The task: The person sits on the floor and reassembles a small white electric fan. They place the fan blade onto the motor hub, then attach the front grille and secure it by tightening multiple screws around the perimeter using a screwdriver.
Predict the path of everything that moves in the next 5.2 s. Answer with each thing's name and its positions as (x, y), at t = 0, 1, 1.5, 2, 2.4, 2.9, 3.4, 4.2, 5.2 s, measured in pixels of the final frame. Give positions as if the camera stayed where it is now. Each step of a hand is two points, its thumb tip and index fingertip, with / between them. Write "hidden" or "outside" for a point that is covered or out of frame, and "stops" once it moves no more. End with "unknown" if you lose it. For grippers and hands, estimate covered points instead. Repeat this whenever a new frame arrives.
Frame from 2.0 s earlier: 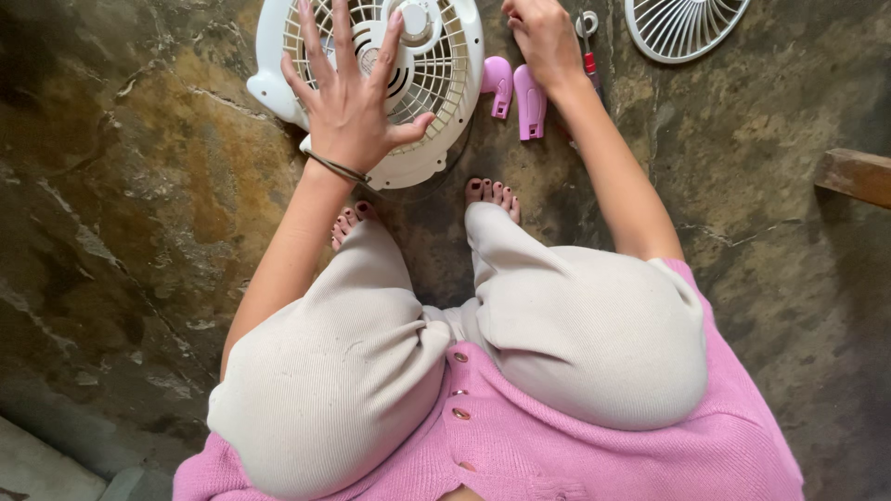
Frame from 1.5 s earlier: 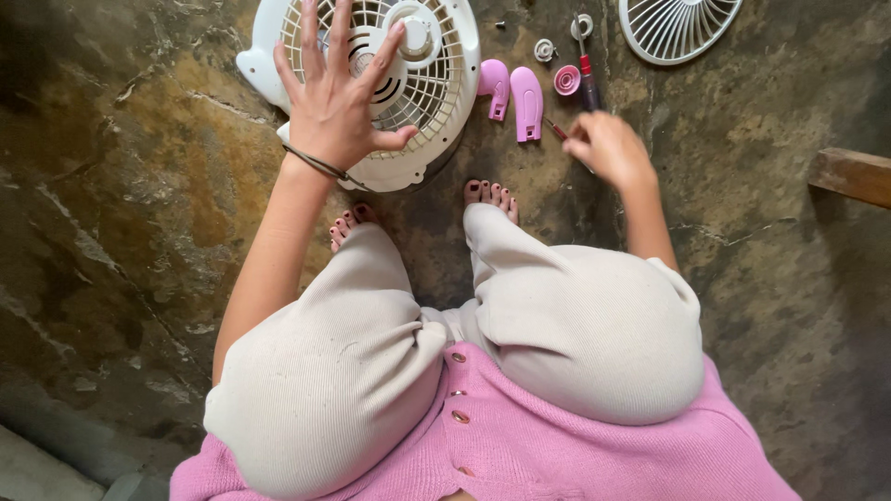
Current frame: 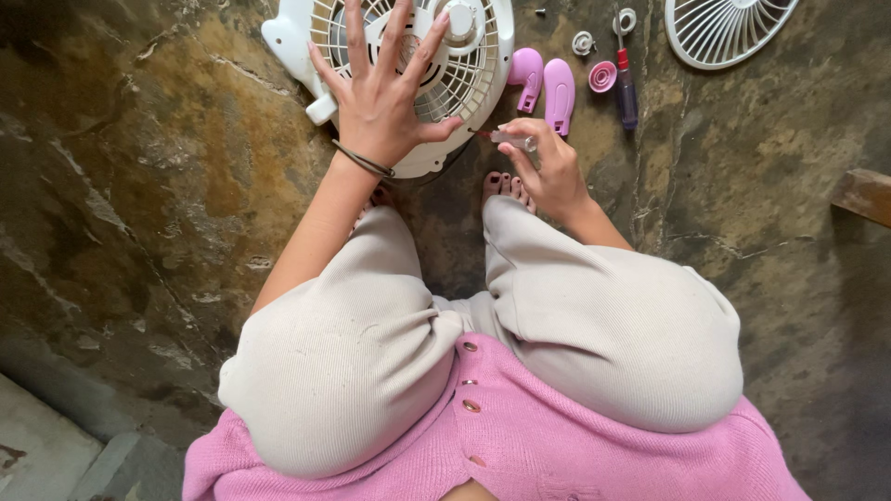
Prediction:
small red screwdriver with clear handle: (507, 138) (492, 137) (499, 138) (513, 135) (505, 140) (493, 135) (483, 131) (518, 141) (490, 132)
left hand: (453, 125)/(442, 25) (454, 126)/(445, 34) (448, 124)/(442, 31) (451, 123)/(445, 33) (452, 127)/(447, 32) (460, 128)/(447, 31) (460, 121)/(440, 30) (451, 124)/(439, 35) (446, 122)/(430, 41)
right hand: (505, 148)/(514, 128) (510, 154)/(489, 145) (495, 156)/(497, 138) (514, 132)/(522, 132) (497, 140)/(514, 142) (485, 142)/(495, 148) (480, 137)/(500, 144) (520, 146)/(532, 139) (496, 131)/(493, 135)

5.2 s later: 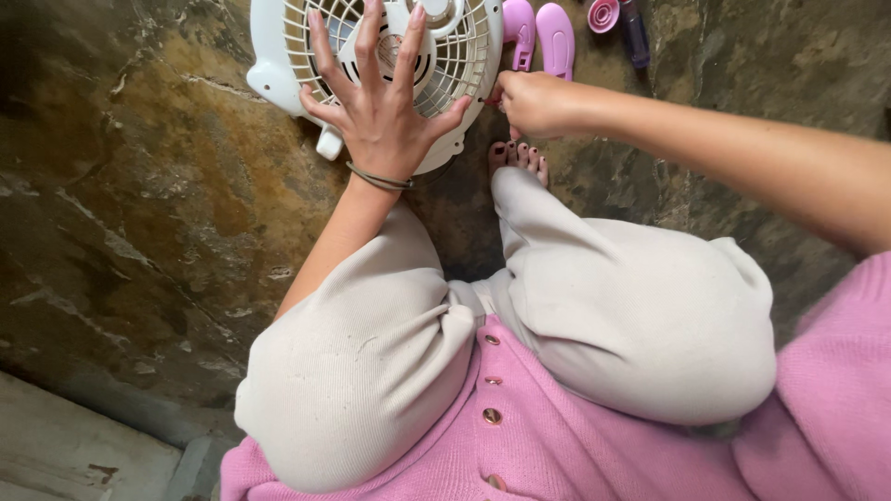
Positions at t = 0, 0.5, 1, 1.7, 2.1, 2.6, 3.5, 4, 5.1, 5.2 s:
small white electric fan body: (386, 56) (372, 62) (368, 64) (384, 62) (383, 59) (381, 63) (387, 65) (399, 61) (388, 59) (387, 60)
small red screwdriver with clear handle: (501, 100) hidden hidden (526, 121) (513, 114) hidden hidden (528, 64) (546, 78) (534, 90)
right hand: (508, 99)/(505, 103) (493, 107)/(492, 122) (506, 134)/(506, 121) (522, 128)/(522, 114) (511, 115)/(512, 111) (508, 122)/(514, 114) (529, 107)/(516, 91) (489, 90)/(512, 70) (549, 85)/(557, 73) (530, 92)/(545, 89)

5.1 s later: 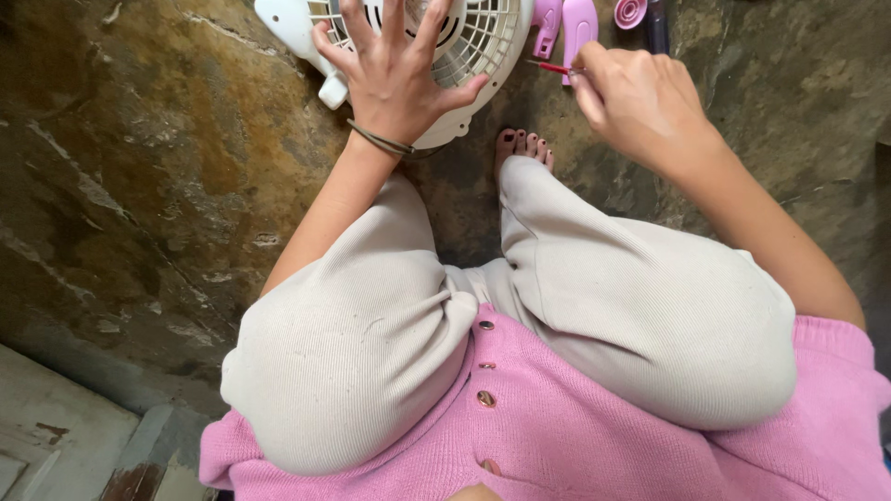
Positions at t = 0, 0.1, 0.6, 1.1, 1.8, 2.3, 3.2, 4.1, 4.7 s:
small red screwdriver with clear handle: (574, 72) (560, 83) (528, 90) hidden hidden (537, 103) hidden (529, 99) (535, 91)
right hand: (577, 80)/(586, 70) (556, 85)/(570, 84) (524, 85)/(545, 93) (521, 109)/(525, 105) (550, 102)/(540, 84) (540, 110)/(548, 101) (524, 120)/(518, 103) (534, 110)/(541, 99) (517, 106)/(525, 104)

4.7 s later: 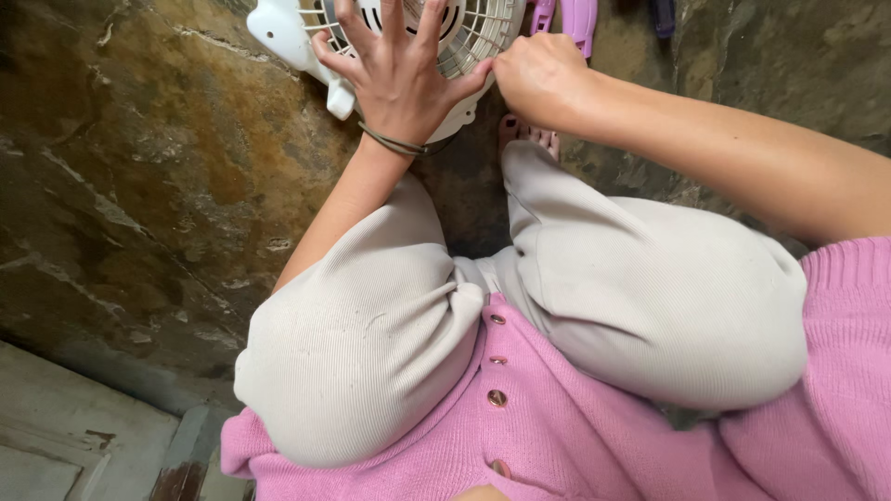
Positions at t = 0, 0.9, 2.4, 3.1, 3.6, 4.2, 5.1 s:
small white electric fan body: (404, 28) (411, 16) (404, 15) (401, 13) (396, 15) (403, 15) (410, 5)
small red screwdriver with clear handle: (541, 76) (549, 62) (537, 66) (524, 60) (539, 54) (562, 45) hidden
left hand: (474, 65)/outside (465, 65)/outside (473, 59)/outside (475, 63)/outside (472, 56)/outside (456, 53)/outside outside
right hand: (523, 93)/(531, 90) (570, 73)/(551, 51) (542, 79)/(556, 72) (530, 76)/(539, 72) (536, 72)/(540, 54) (601, 56)/(578, 24) (552, 49)/(542, 27)

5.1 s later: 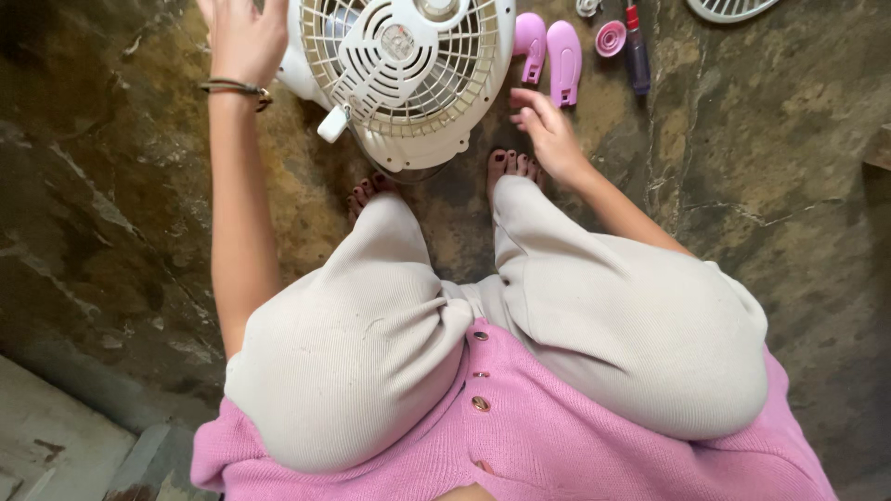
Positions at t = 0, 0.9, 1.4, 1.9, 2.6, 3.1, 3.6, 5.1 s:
small white electric fan body: (400, 58) (494, 109) (482, 110) (485, 76) (320, 31) (343, 45) (375, 33) (389, 23)
left hand: outside (456, 203)/(495, 169) (443, 214)/(493, 178) (415, 163)/(412, 101) outside outside outside (422, 54)/outside
right hand: (522, 109)/(515, 90) (538, 42)/(507, 37) (523, 48)/(499, 48) (521, 4)/(504, 3) (467, 49)/(473, 33) (512, 33)/(519, 27) outside (557, 137)/(572, 120)

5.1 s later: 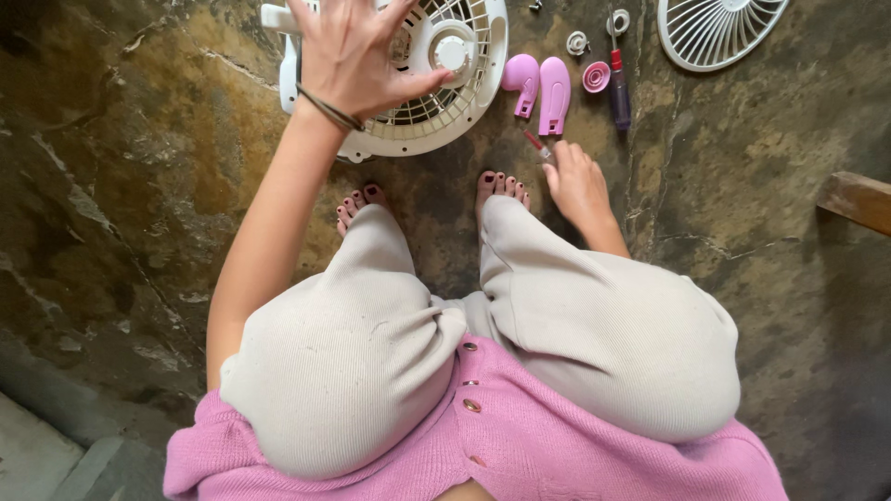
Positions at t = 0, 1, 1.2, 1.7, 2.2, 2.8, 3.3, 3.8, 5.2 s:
small white electric fan body: (398, 49) (408, 58) (408, 58) (407, 59) (411, 57) (410, 58) (410, 57) (407, 57) (414, 59)
small red screwdriver with clear handle: (548, 154) (512, 143) (511, 141) (504, 137) (498, 129) (518, 140) (514, 146) (504, 144) (531, 143)
left hand: (426, 80)/outside (445, 109)/(444, 20) stops
right hand: (544, 165)/(558, 151) (507, 155)/(515, 135) (504, 153)/(513, 133) (493, 146)/(502, 131) (523, 145)/(509, 133) (519, 154)/(523, 136) (507, 157)/(512, 142) (502, 155)/(500, 143) (523, 149)/(528, 138)

